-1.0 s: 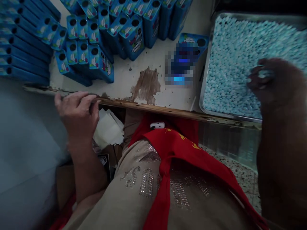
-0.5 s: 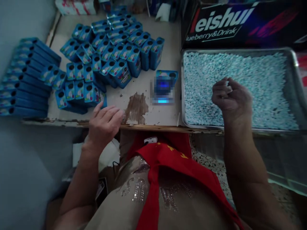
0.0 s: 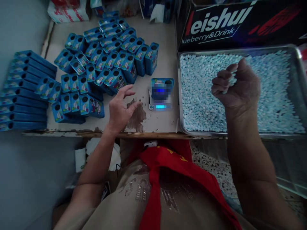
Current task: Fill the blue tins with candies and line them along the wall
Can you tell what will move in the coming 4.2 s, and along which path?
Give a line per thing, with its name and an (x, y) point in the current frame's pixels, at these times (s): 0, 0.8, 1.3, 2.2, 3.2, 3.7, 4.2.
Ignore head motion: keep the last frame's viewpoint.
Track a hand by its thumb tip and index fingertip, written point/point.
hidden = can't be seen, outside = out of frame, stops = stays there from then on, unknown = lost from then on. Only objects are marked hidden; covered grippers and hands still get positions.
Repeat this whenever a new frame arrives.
blue candy tin: (162, 87) (191, 72) (183, 66) (160, 86) (159, 87) (36, 13) hidden
left hand: (141, 102)/(132, 88) (178, 73)/(187, 68) (179, 72)/(176, 63) (137, 88)/(127, 81) (164, 95)/(151, 78) (54, 32)/(26, 6) unknown
right hand: (234, 59)/(216, 80) (197, 56)/(189, 73) (191, 65)/(190, 73) (219, 50)/(219, 61) (216, 60)/(210, 69) unknown

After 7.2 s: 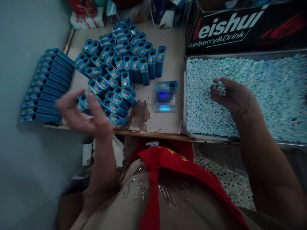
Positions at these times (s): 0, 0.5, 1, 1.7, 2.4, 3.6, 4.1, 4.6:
left hand: (90, 104)/(79, 95) (148, 101)/(146, 96) (148, 105)/(145, 96) (150, 107)/(148, 100) (153, 118)/(151, 116) (150, 93)/(149, 91) (146, 100)/(146, 97) (148, 102)/(149, 97)
right hand: (213, 81)/(217, 83) (168, 81)/(174, 81) (170, 90)/(168, 83) (167, 90)/(167, 85) (216, 86)/(224, 79) (172, 83)/(167, 85) (197, 95)/(195, 90) (207, 100)/(207, 102)

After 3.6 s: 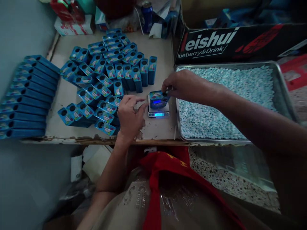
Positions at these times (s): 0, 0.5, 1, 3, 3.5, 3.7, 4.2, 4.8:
blue candy tin: (159, 99) (159, 99) (159, 99) (50, 67) (44, 58) stops
blue candy tin: (66, 116) (66, 116) (66, 116) (66, 116) (66, 126) (52, 131) (150, 91) (157, 97)
left hand: (146, 102)/(145, 100) (142, 109)/(142, 106) (144, 110)/(145, 106) (60, 70)/(53, 62) (92, 127)/(67, 113) (78, 120)/(63, 114) (157, 99)/(149, 87) (147, 103)/(138, 90)
right hand: (167, 92)/(162, 94) (190, 102)/(187, 97) (199, 107)/(198, 108) unknown

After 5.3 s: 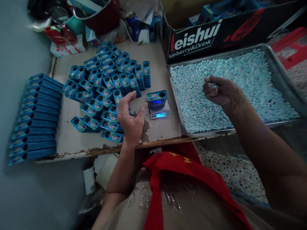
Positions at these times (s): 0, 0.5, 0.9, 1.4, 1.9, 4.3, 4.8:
blue candy tin: (157, 99) (157, 99) (157, 99) (157, 99) (158, 99) (31, 64) (50, 80)
left hand: (146, 104)/(136, 94) (152, 105)/(143, 97) (150, 106)/(141, 99) (151, 100)/(146, 96) (155, 95)/(151, 94) (33, 60)/(26, 58) (42, 60)/(44, 72)
right hand: (209, 82)/(208, 81) (171, 95)/(177, 94) (158, 97)/(161, 94) (162, 99)/(160, 92) (203, 81)/(210, 77) unknown

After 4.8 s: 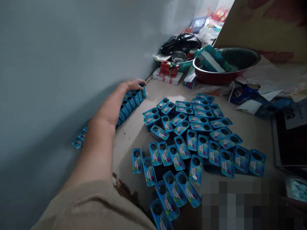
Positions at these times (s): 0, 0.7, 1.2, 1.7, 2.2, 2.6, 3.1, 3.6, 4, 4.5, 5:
blue candy tin: (188, 189) (188, 189) (199, 193) outside outside stops
left hand: (154, 78)/(146, 84) (144, 141)/(141, 130) (117, 182)/(123, 175) (137, 183)/(139, 180) outside outside outside/(240, 208) (237, 227)/(231, 205) (235, 225)/(229, 199) outside/(232, 207) (239, 224)/(233, 203)

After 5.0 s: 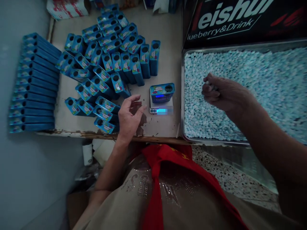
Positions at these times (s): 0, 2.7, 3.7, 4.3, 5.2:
blue candy tin: (119, 84) (119, 84) (131, 92) (164, 90) (164, 90)
left hand: (145, 106)/(140, 97) (59, 83)/(58, 70) (60, 127)/(44, 116) (84, 122)/(76, 108) (150, 93)/(147, 89)
right hand: (202, 77)/(206, 81) (195, 81)/(194, 87) (136, 87)/(136, 88) (193, 99)/(193, 91) unknown

